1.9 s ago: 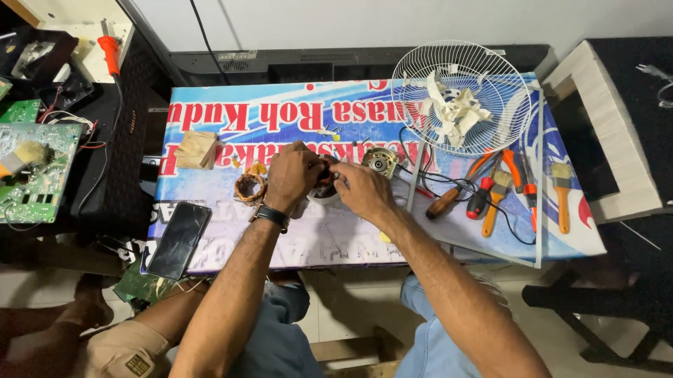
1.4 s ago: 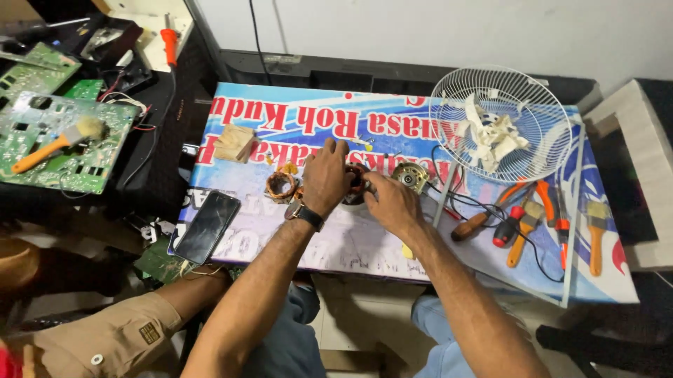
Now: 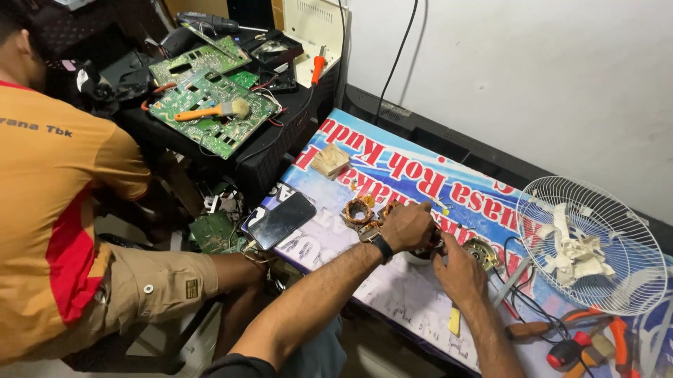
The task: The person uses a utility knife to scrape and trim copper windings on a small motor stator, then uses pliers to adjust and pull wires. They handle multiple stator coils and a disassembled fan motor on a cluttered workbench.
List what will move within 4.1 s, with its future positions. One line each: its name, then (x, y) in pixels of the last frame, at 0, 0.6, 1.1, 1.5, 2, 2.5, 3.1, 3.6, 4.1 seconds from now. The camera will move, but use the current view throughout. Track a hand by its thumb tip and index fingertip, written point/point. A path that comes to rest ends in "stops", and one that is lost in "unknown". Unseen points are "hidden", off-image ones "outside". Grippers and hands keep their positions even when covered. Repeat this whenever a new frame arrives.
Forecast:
right hand: (435, 258)/(438, 237) (435, 255)/(436, 232) (438, 257)/(434, 242) (423, 251)/(434, 243) (440, 254)/(439, 242) (463, 266)/(458, 255) (439, 254)/(435, 243) (437, 258)/(435, 242) (437, 260)/(435, 241)

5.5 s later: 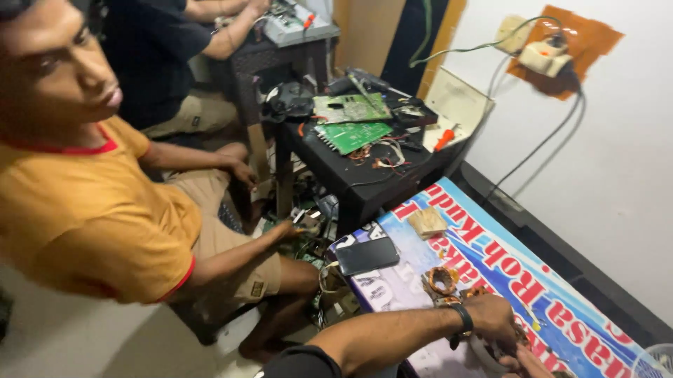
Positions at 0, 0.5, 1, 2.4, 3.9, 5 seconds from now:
left hand: (518, 347)/(502, 343) (522, 336)/(500, 333) (521, 349)/(503, 345) (521, 348)/(512, 343) (528, 346)/(511, 341) (520, 332)/(505, 331)

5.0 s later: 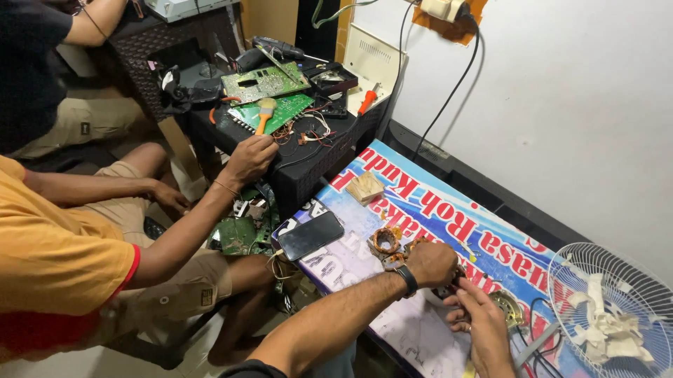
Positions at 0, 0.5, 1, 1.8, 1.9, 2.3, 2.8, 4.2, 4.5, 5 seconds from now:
copper-wound motor stator with red ties: (451, 277) (451, 279) (455, 279) (454, 279) (455, 281) (455, 280) (461, 267) (452, 273) stops
left hand: (456, 267)/(444, 269) (446, 277)/(443, 277) (454, 279)/(444, 279) (455, 271)/(449, 276) (459, 276)/(445, 280) (462, 280)/(449, 278) (468, 259)/(463, 270) (453, 286)/(450, 284) (456, 274)/(453, 276) (448, 269)/(448, 269)
right hand: (460, 292)/(460, 280) (497, 316)/(495, 304) (492, 324)/(487, 314) (485, 322)/(480, 313) (483, 323)/(480, 315) (491, 336)/(487, 323) (481, 338)/(479, 323) (426, 350)/(429, 351) (418, 352)/(422, 353) (421, 352)/(424, 351)

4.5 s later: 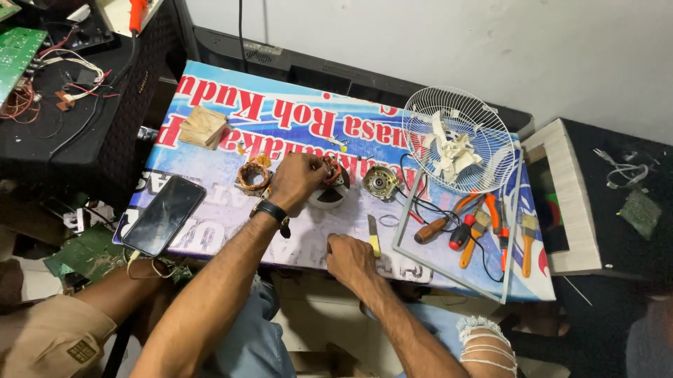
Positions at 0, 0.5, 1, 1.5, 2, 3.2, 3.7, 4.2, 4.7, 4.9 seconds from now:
right hand: (328, 256)/(332, 255) (330, 255)/(333, 252) (328, 253)/(331, 254) (330, 252)/(331, 252) (331, 253)/(333, 252) (332, 171)/(332, 176) (344, 159)/(345, 159) (351, 164)/(349, 157) (335, 162)/(337, 164) (335, 162)/(337, 166)

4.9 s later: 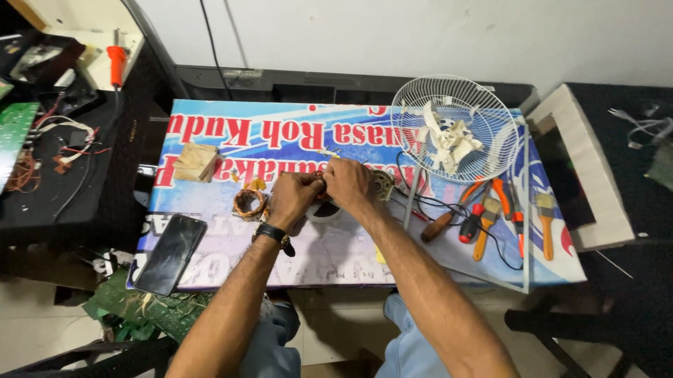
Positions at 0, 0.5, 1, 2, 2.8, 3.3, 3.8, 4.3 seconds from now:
left hand: (323, 186)/(323, 184) (322, 184)/(321, 183) (323, 181)/(319, 183) (320, 177)/(319, 189) (318, 177)/(319, 186) (325, 183)/(322, 193) (320, 174)/(323, 186) (322, 170)/(326, 185)

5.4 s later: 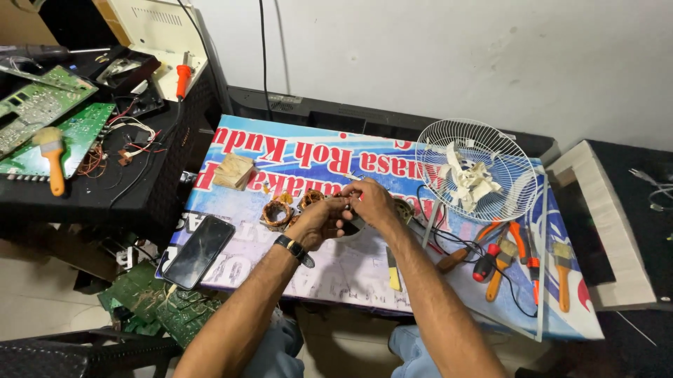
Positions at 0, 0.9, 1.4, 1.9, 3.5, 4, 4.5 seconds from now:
copper-wound motor stator with red ties: (345, 208) (341, 212) (342, 210) (343, 216) (333, 214) (320, 202) (333, 213)
left hand: (348, 201)/(351, 203) (347, 206)/(351, 209) (346, 204)/(350, 210) (349, 202)/(351, 210) (340, 193)/(338, 203) (324, 189)/(324, 193) (344, 218)/(336, 216)
right hand: (352, 201)/(343, 194) (350, 201)/(351, 204) (354, 199)/(355, 211) (354, 204)/(359, 209) (360, 252)/(365, 234) (367, 259)/(364, 239) (400, 244)/(394, 228)

